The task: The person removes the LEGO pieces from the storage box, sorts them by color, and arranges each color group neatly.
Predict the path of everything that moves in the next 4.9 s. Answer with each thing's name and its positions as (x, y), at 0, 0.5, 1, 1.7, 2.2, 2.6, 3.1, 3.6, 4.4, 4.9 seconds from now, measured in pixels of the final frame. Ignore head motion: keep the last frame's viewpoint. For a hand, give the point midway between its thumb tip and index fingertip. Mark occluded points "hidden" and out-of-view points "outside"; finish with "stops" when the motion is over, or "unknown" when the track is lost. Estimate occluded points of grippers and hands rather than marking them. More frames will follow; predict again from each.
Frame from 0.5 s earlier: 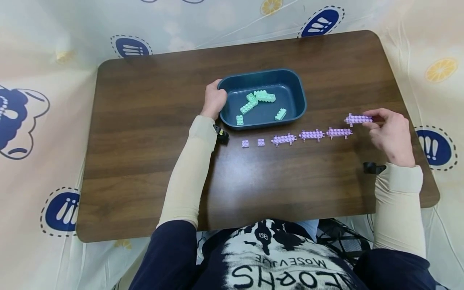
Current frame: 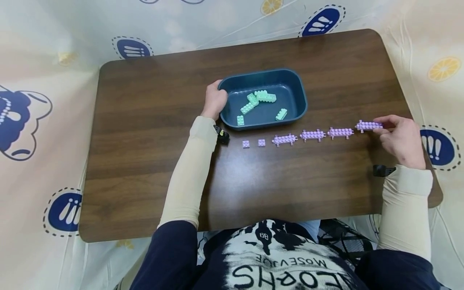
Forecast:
right hand: (370, 126) (371, 129) (369, 129) (369, 130) (367, 129) (373, 125) (321, 90) (270, 110) (272, 113) (269, 109)

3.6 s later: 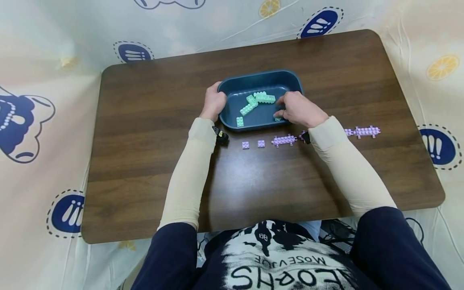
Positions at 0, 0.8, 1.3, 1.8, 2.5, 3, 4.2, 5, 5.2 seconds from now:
mint green 2x4 brick: (278, 118) (281, 113) (277, 109) (276, 105) (272, 111) (266, 121) (251, 145) (249, 155) (251, 155)
right hand: (269, 111) (271, 114) (268, 110) (267, 107) (262, 114) (256, 125) (240, 148) (239, 156) (240, 157)

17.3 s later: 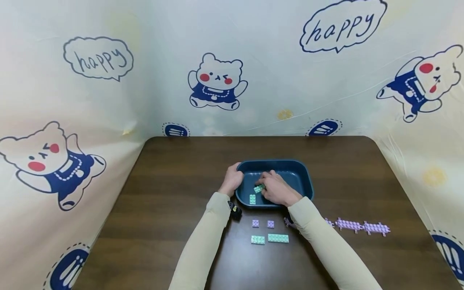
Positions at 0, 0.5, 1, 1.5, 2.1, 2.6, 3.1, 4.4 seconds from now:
mint green 2x4 brick: (259, 188) (261, 190) (262, 191) (269, 194) (276, 193) (277, 192) (278, 191) (292, 191)
right hand: (252, 188) (253, 192) (254, 195) (260, 198) (268, 195) (268, 194) (270, 193) (284, 194)

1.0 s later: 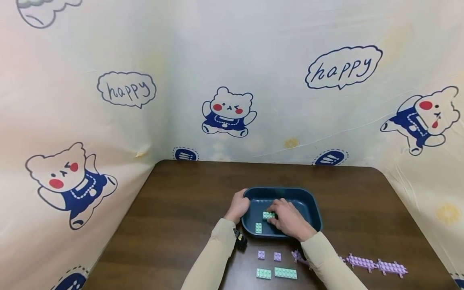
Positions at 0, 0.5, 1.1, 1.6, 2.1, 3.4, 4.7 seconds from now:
mint green 2x4 brick: (269, 215) (276, 219) (283, 218) (284, 217) (285, 216) (300, 216) (313, 230)
right hand: (261, 219) (267, 222) (275, 220) (275, 219) (277, 217) (292, 219) (304, 234)

